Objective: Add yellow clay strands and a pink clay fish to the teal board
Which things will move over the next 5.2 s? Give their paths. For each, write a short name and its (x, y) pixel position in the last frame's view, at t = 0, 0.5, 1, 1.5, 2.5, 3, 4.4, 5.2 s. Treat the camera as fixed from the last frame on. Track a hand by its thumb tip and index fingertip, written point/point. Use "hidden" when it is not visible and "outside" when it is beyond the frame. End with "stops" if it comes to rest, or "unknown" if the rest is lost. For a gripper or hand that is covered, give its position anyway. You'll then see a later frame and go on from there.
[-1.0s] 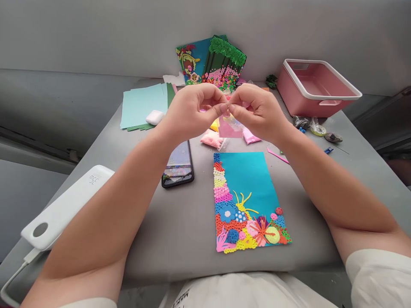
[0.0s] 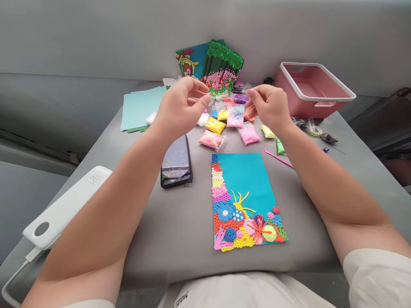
small lump of pink clay: hidden hidden (241, 149) hidden hidden (240, 180) (240, 177) (241, 180)
left hand: (208, 99)/(207, 95) (201, 150)/(178, 124) (214, 145)/(202, 128) (238, 168)/(232, 159) (241, 177)/(236, 160) (242, 180)/(240, 162) (239, 175)/(239, 161) (241, 178)/(240, 161)
right hand: (247, 90)/(246, 102) (231, 99)/(238, 100) (235, 153)/(239, 152) (234, 171)/(229, 170) (234, 186)/(228, 177) (236, 182)/(230, 179) (239, 179)/(231, 179) (235, 184)/(229, 177)

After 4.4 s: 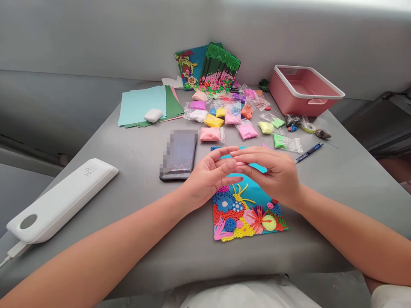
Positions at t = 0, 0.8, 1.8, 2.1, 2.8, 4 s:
right hand: (239, 165)/(232, 165) (236, 171)/(229, 162) (238, 173)/(234, 175) (237, 172)/(233, 160) (240, 170)/(233, 165) (248, 150)/(243, 153)

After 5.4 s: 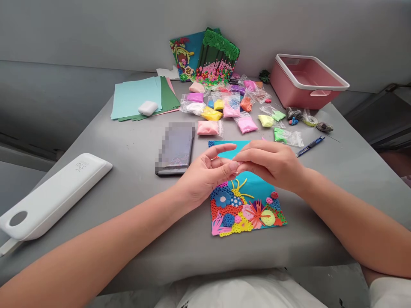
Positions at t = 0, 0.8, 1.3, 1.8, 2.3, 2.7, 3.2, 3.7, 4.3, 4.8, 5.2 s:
small lump of pink clay: (238, 168) (238, 164) (239, 161) (236, 165) (237, 161) (237, 157) (238, 154) (240, 152) (242, 149) (242, 171) (238, 156)
left hand: (241, 162)/(235, 148) (242, 161)/(232, 147) (237, 157)/(236, 147) (239, 160)/(245, 151) (241, 163)/(235, 150) (241, 161)/(227, 152) (224, 145)/(229, 145) (240, 161)/(229, 151) (228, 150)/(227, 140) (244, 170)/(231, 148) (236, 155)/(227, 143)
right hand: (239, 168)/(236, 167) (238, 156)/(237, 165) (235, 171)/(234, 150) (241, 168)/(238, 167) (240, 168)/(228, 156) (242, 163)/(233, 164) (244, 155)/(229, 146) (240, 166)/(234, 165) (241, 149)/(239, 137) (233, 179)/(237, 172) (250, 150)/(237, 151)

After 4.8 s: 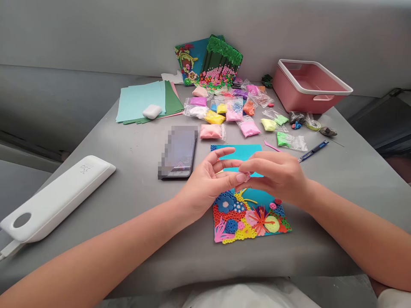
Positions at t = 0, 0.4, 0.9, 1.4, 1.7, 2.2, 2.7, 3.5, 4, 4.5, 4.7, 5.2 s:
small lump of pink clay: (245, 175) (241, 161) (243, 164) (237, 161) (229, 167) (235, 167) hidden hidden hidden hidden (218, 179) hidden
left hand: (248, 175)/(233, 152) (239, 159)/(230, 147) (236, 158)/(232, 152) (231, 157)/(227, 150) (231, 155)/(221, 147) (238, 157)/(239, 159) (210, 136)/(245, 149) (194, 123)/(242, 133) (190, 124)/(232, 125) (186, 124)/(225, 122) (185, 123)/(220, 118) (186, 123)/(231, 124)
right hand: (236, 184)/(240, 177) (254, 155)/(241, 156) (252, 159)/(245, 158) (246, 161)/(242, 160) (263, 148)/(269, 164) (236, 175)/(233, 167) (228, 195)/(215, 164) (226, 212)/(211, 174) (235, 210)/(213, 192) (240, 208)/(216, 191) (245, 218)/(218, 205) (224, 226)/(209, 173)

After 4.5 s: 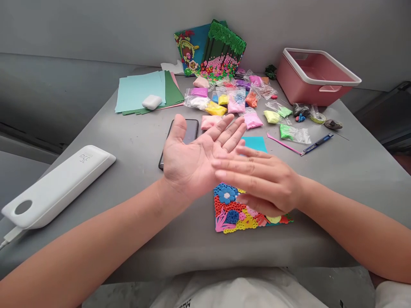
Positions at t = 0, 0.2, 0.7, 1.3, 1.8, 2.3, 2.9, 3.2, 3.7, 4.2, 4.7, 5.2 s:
small lump of pink clay: hidden (220, 168) hidden hidden (218, 170) (224, 173) (248, 156) (248, 162) (248, 167) stops
left hand: (187, 112)/(227, 111) (185, 110)/(222, 107) (187, 110)/(233, 113) (188, 114)/(229, 112) (192, 110)/(227, 114) (190, 117)/(233, 122) (246, 150)/(252, 140) (251, 160)/(246, 142) (251, 162)/(249, 143) (250, 163)/(251, 143) (248, 159)/(252, 142) (248, 159)/(251, 142)
right hand: (243, 197)/(217, 180) (247, 206)/(220, 194) (225, 214)/(210, 162) (227, 217)/(211, 168) (229, 213)/(214, 173) (229, 177)/(219, 169) (248, 157)/(241, 157) (242, 165)/(239, 158) (242, 169)/(239, 168) (244, 169)/(239, 172) (241, 172)/(238, 173) (242, 171)/(237, 169)

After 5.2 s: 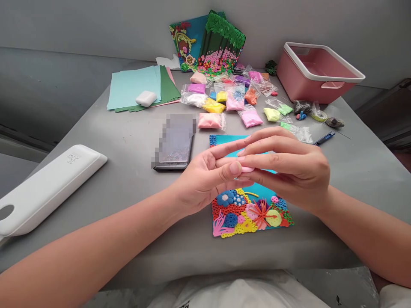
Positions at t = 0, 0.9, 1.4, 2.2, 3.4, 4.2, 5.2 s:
small lump of pink clay: (247, 169) (245, 168) (244, 164) (242, 158) (242, 160) (244, 161) (247, 164)
left hand: (248, 161)/(251, 142) (245, 157)/(248, 140) (243, 154)/(245, 140) (243, 156)/(239, 137) (241, 153)/(236, 139) (244, 153)/(241, 140) (244, 159)/(244, 140)
right hand: (241, 173)/(236, 172) (241, 170)/(236, 173) (240, 169)/(237, 170) (244, 164)/(236, 156) (247, 162)/(239, 160) (244, 169)/(239, 158) (243, 168)/(239, 166)

